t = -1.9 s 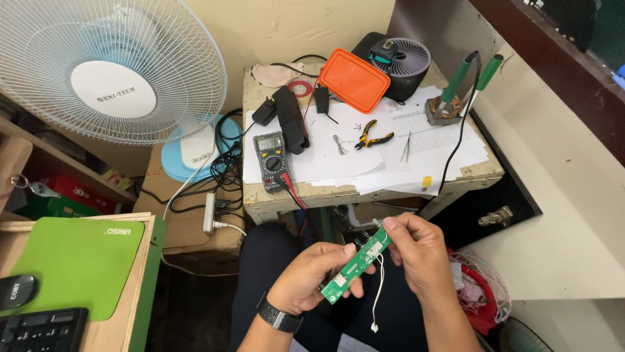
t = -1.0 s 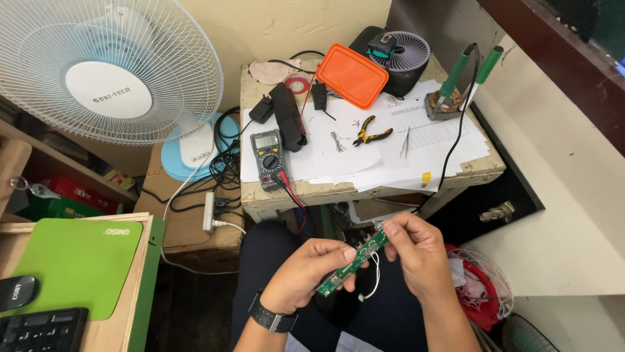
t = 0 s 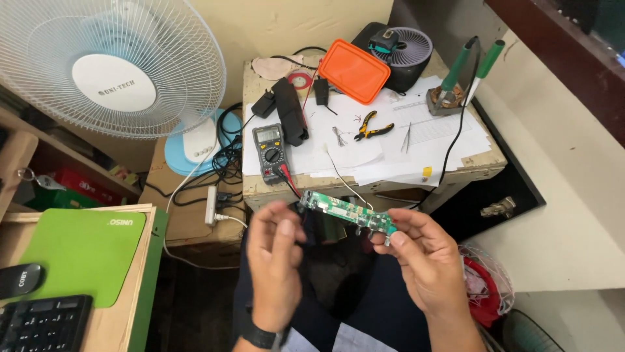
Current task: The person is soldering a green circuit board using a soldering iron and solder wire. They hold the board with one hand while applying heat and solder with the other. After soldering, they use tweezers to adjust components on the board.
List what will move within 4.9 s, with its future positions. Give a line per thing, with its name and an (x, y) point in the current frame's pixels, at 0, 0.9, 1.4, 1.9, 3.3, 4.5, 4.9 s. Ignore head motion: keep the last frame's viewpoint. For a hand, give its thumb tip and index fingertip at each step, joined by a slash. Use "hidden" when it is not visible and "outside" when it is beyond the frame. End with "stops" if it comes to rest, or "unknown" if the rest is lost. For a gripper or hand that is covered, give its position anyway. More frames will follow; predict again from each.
green circuit board with white wire: (347, 213) (324, 226) (321, 224) (324, 221) stops
left hand: (289, 222)/(283, 206) (350, 247)/(353, 254) (346, 245)/(348, 255) (349, 241)/(352, 250) stops
right hand: (394, 237)/(390, 213) (364, 251)/(363, 231) (361, 250)/(360, 231) (363, 247)/(361, 228) stops

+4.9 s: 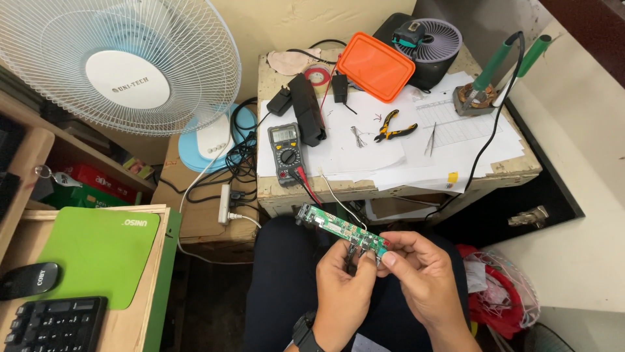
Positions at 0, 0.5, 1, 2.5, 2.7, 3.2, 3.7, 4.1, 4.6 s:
green circuit board with white wire: (343, 230) (342, 230) (342, 231) (341, 229) (341, 229) (341, 230) (339, 229) (368, 195) (360, 155)
left hand: (369, 252)/(370, 264) (368, 252)/(368, 263) (368, 252)/(368, 265) (366, 252)/(367, 265) (367, 252)/(366, 267) (367, 251)/(365, 267) (368, 248)/(368, 260) (361, 239)/(365, 233) (351, 225)/(357, 230)
right hand: (385, 257)/(381, 238) (382, 258)/(381, 238) (382, 259)/(382, 240) (380, 259)/(380, 240) (380, 259)/(380, 240) (380, 257)/(378, 237) (380, 251)/(377, 233) (405, 214)/(405, 201) (390, 161)/(391, 154)

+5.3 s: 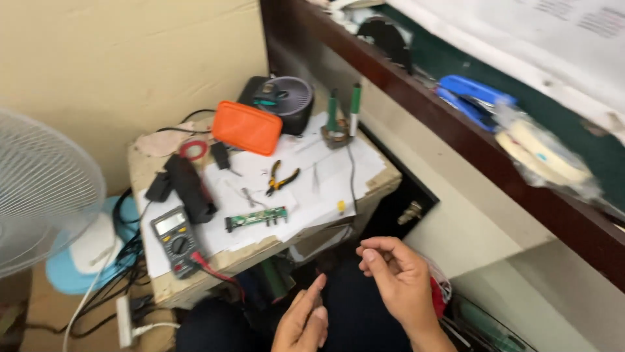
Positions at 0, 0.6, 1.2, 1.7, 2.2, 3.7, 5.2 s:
short thin wire: (284, 301) (297, 309) outside outside (240, 337) hidden hidden
left hand: (324, 308)/(324, 275) (300, 316)/(293, 317) outside outside outside unknown
right hand: (368, 252)/(362, 245) (310, 310)/(300, 303) outside outside (252, 343)/outside outside outside/(338, 341)

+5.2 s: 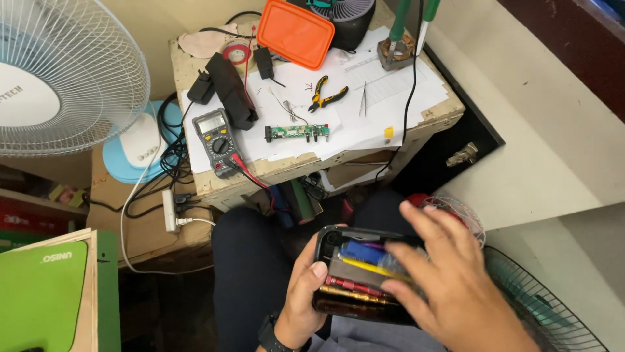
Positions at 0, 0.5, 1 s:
left hand: (323, 261)/(348, 232) (320, 258)/(347, 242) (332, 258)/(356, 246)
right hand: (386, 286)/(391, 247) (398, 274)/(391, 259) (386, 264)/(391, 264)

